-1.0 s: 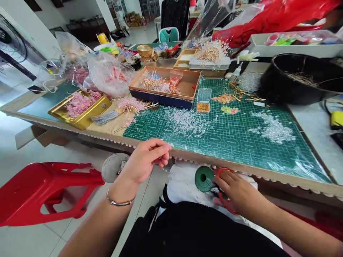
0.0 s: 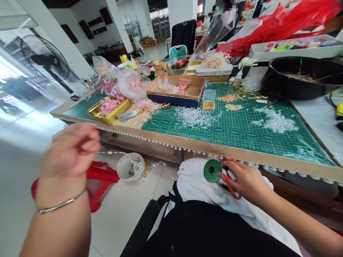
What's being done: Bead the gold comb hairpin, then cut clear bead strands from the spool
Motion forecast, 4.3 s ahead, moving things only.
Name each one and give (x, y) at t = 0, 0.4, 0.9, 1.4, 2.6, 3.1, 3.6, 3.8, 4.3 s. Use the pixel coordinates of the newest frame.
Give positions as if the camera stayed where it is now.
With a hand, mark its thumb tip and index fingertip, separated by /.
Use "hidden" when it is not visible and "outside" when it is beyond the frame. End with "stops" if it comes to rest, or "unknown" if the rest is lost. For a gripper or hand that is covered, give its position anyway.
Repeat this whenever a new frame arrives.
red-handled scissors: (229, 178) (231, 139) (252, 83) (220, 117) (205, 106) (247, 99) (242, 97) (215, 127) (202, 116)
clear bead strand: (126, 155) (207, 137) (202, 109) (191, 106) (193, 106) (202, 119) (199, 120) (192, 118) (190, 110)
left hand: (107, 132)/(109, 129) (213, 135)/(207, 142) (189, 117)/(190, 123) (189, 103)/(191, 108) (194, 103)/(194, 97) (189, 125)/(193, 129) (189, 126)/(189, 130) (188, 112)/(189, 117) (191, 103)/(191, 107)
right hand: (221, 173)/(221, 165) (212, 137)/(212, 132) (230, 88)/(234, 86) (204, 110)/(210, 115) (195, 106)/(198, 111) (231, 96)/(235, 103) (230, 96)/(234, 104) (198, 122)/(207, 128) (191, 112)/(200, 117)

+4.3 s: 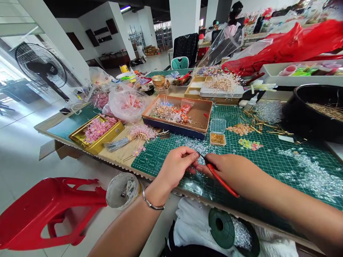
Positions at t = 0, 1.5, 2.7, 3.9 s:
red-handled scissors: (215, 173) hidden (226, 176) outside
green spool of clear beads: (233, 233) (233, 233) (233, 233) (230, 226)
clear bead strand: (197, 161) (227, 242) (204, 168) (193, 206)
left hand: (200, 154)/(199, 158) (215, 232)/(225, 243) (201, 165)/(206, 166) (188, 191)/(194, 193)

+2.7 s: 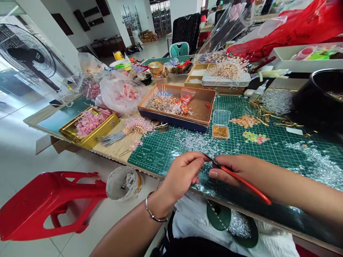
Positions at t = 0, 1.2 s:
red-handled scissors: (232, 174) outside
clear bead strand: (206, 164) (195, 207)
left hand: (203, 161)/(209, 162) (189, 191)/(196, 193)
right hand: (210, 175)/(223, 178) (256, 252)/(245, 241)

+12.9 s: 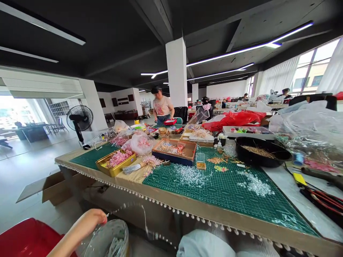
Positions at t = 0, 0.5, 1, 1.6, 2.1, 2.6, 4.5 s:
red-handled scissors: hidden outside (263, 249) (217, 164) (222, 156) (217, 157) (220, 161)
clear bead strand: hidden hidden (150, 185) (201, 168) (198, 168) (192, 165) (194, 172)

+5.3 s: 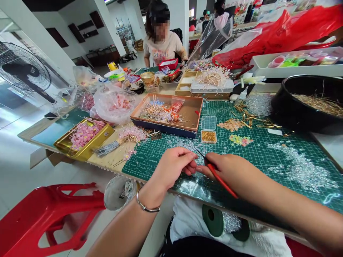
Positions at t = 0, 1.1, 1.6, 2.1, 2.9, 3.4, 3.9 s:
red-handled scissors: (215, 173) hidden (224, 196) (221, 186) (231, 169) (270, 170) hidden
clear bead strand: (197, 161) (198, 192) (197, 168) (197, 163) (203, 177) (191, 192) (183, 207)
left hand: (196, 156)/(198, 161) (179, 197)/(182, 202) (193, 162)/(201, 167) (196, 157)/(199, 164) (197, 181)/(199, 187) (172, 199)/(177, 202) (180, 201)/(183, 208)

